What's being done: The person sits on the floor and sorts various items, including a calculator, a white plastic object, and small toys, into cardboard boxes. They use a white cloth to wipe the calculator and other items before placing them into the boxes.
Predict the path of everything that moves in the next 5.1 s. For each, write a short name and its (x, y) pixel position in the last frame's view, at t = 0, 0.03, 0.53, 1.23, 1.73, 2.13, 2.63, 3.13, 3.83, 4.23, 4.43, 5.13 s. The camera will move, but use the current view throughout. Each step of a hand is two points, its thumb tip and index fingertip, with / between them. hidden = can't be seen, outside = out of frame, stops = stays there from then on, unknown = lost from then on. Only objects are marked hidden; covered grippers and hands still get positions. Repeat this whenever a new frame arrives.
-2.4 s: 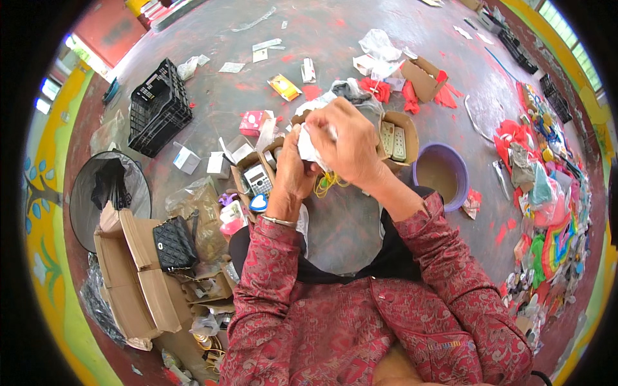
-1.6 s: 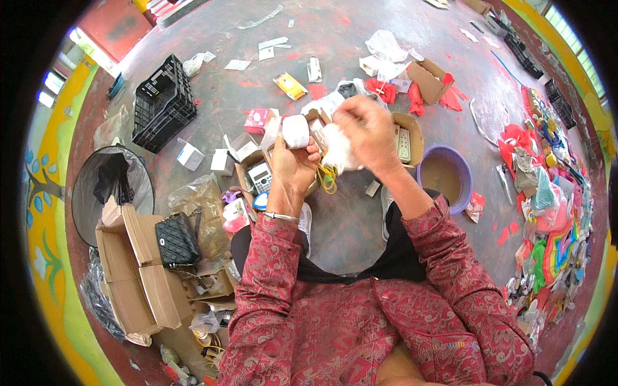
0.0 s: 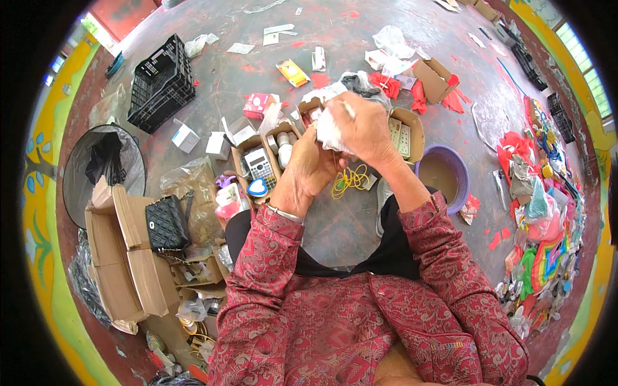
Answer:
white wiping cloth: (331, 130) (333, 131) (370, 117) (353, 110) (348, 150) (385, 143) (334, 110) (303, 149) (306, 171) (305, 168) (303, 171) (301, 176)
round white plastic device with yellow cord: hidden hidden (348, 137) (343, 140) (292, 102) (354, 112) (313, 86) (293, 132) (288, 157) stops
left hand: (321, 121)/(340, 119) (322, 122)/(341, 122) (331, 119)/(349, 125) (349, 145)/(334, 129) (269, 102)/(289, 94) (344, 136)/(330, 117) (371, 249)/(372, 242) (362, 241)/(359, 232) (361, 245)/(358, 239) (361, 249)/(361, 241) (360, 249)/(358, 244) (352, 249)/(350, 244)
right hand: (334, 104)/(337, 104) (338, 101)/(340, 103) (362, 91)/(359, 99) (348, 105)/(353, 100) (324, 124)/(321, 106) (366, 109)/(360, 103) (320, 87)/(319, 85) (295, 132)/(296, 134) (302, 164)/(311, 164) (303, 159)/(312, 161) (301, 162)/(310, 161) (296, 160)/(304, 160)

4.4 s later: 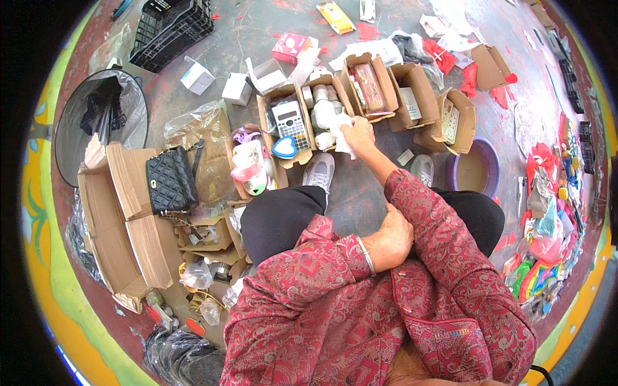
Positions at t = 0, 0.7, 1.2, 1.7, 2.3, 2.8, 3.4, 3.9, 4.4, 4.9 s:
white wiping cloth: (342, 134) (338, 139) (336, 137) (344, 101) (415, 77) (360, 95) (330, 108) (328, 104) (326, 101) (323, 97)
round white plastic device with yellow cord: (325, 113) (329, 113) (335, 110) (334, 66) (396, 41) (342, 63) (329, 89) (332, 90) stops
left hand: (399, 245)/(396, 236) (390, 242)/(387, 234) (384, 240)/(378, 236) (395, 234)/(393, 224) (400, 234)/(399, 225) (400, 237)/(399, 224) (413, 234)/(426, 214) (411, 232)/(423, 215) (407, 239)/(418, 214) (406, 241)/(414, 217)
right hand: (342, 124)/(351, 124) (336, 120)/(345, 121) (334, 114)/(337, 114) (345, 74)/(342, 71) (409, 48)/(404, 46) (355, 68)/(350, 71) (332, 90)/(329, 94) (330, 106)/(329, 90) (336, 98)/(336, 91) (317, 103)/(319, 90)

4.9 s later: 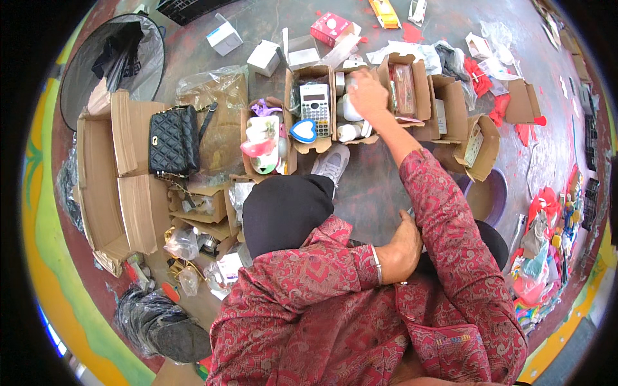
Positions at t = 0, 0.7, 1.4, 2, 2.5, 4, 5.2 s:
white wiping cloth: (355, 87) (325, 118) (320, 152) (477, 162) hidden hidden (401, 156)
blue and white heart-shaped item: (303, 131) (326, 98) (298, 127) (304, 127) stops
left hand: (409, 256)/(421, 233) (408, 258)/(417, 236) (399, 270)/(407, 248) (402, 249)/(403, 241) (399, 241)/(402, 228) (388, 216)/(396, 199) (395, 207)/(411, 168)
right hand: (348, 92)/(352, 79) (317, 109)/(320, 104) (308, 135)/(306, 123) (461, 152)/(465, 148) (424, 168)/(426, 166) (408, 130)/(407, 130) (397, 128)/(392, 138)

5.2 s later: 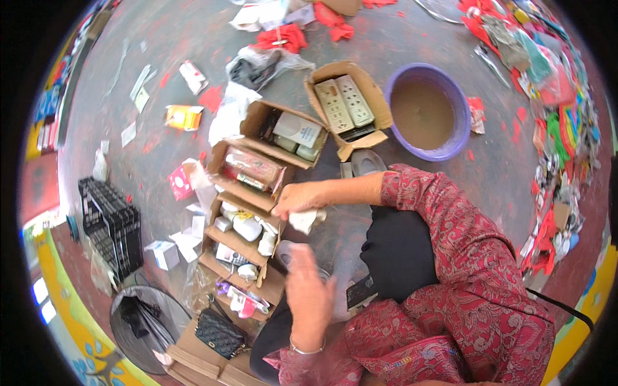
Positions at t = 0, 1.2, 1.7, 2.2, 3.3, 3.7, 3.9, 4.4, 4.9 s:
white wiping cloth: (306, 220) (325, 283) (326, 286) (329, 286) (334, 292) (337, 293) stops
cardboard box of power strips: (348, 104) (349, 106) (353, 71) stops
cardboard box with grey device: (287, 134) (287, 134) (287, 134) (290, 129) (314, 113) (302, 109) stops
cardboard box of red and orange packs: (250, 174) (250, 174) (250, 174) (250, 174) (250, 174) (250, 174) (248, 171) (270, 177) (276, 179)
left hand: (331, 282)/(302, 252) (320, 268)/(330, 269) (320, 271)/(329, 272) (324, 272)/(332, 273) (333, 283)/(339, 283) (336, 282)/(344, 283) stops
right hand: (275, 214)/(285, 220) (356, 135)/(348, 136) (367, 99)/(360, 103) (312, 134)/(319, 138) (354, 129)/(352, 124) (307, 169)/(318, 172) (273, 168)/(283, 154) (294, 153)/(292, 147) (279, 171)/(268, 157)

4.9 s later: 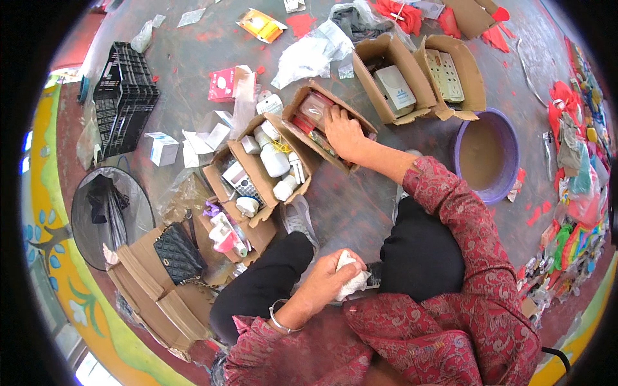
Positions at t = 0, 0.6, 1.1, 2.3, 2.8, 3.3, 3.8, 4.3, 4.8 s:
white wiping cloth: (351, 275) (349, 277) (350, 280) (313, 263) (277, 270) (286, 352) (210, 318) (261, 337) (318, 165)
pink case in clear plastic packaging: (322, 111) (328, 110) (359, 96) (265, 218) (237, 230) (221, 229) (296, 302) (243, 232) (298, 295)
left hand: (359, 266)/(362, 270) (355, 267)/(359, 271) (356, 269)/(360, 272) (272, 212)/(303, 201) (234, 219)/(259, 206) (167, 251)/(186, 200) (214, 262)/(292, 233) (207, 215)/(221, 187) (285, 298)/(306, 260)
right hand: (335, 126)/(332, 106) (335, 120)/(333, 107) (368, 98)/(356, 83) (309, 250)/(285, 215) (286, 275)/(278, 261) outside/(135, 293) (211, 318)/(190, 311) (277, 345)/(274, 329) (335, 162)/(348, 132)

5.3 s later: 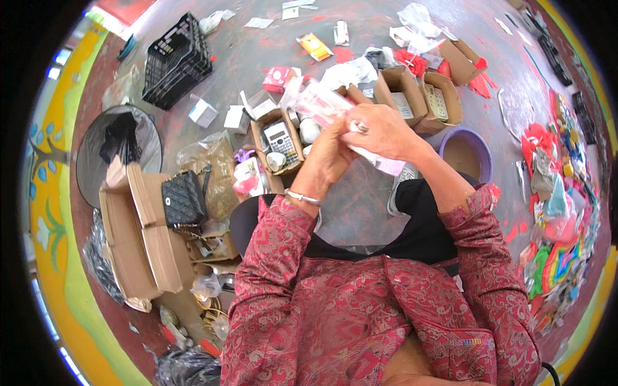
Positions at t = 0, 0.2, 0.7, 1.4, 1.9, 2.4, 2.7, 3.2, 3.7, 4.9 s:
white wiping cloth: (358, 126) (406, 114) (403, 143) (350, 162) (383, 110) (344, 151) (316, 156) (341, 167) hidden (367, 115)
pink case in clear plastic packaging: (333, 114) (338, 122) (291, 107) (336, 102) (356, 71) (308, 118) (291, 131) (288, 122) stops
grey and white calculator: (281, 143) (281, 143) (281, 143) (281, 143) (281, 143) (281, 143) (281, 143) (281, 143) (283, 145) (308, 67)
left hand: (339, 112)/(355, 111) (347, 113)/(357, 109) (344, 106)/(337, 98) (295, 104)/(303, 97) (403, 209)/(409, 193) (370, 234)/(370, 228) (368, 237)/(368, 229) (369, 233)/(366, 220) (377, 226)/(385, 205) (301, 118)/(305, 111)
right hand: (344, 134)/(349, 122) (389, 94)/(402, 99) (376, 118)/(378, 129) (331, 134)/(325, 132) (377, 81)/(372, 85) (341, 126)/(334, 132) (318, 135)/(311, 144) (322, 150)/(333, 154) (279, 135)/(278, 122) (349, 85)/(342, 92)

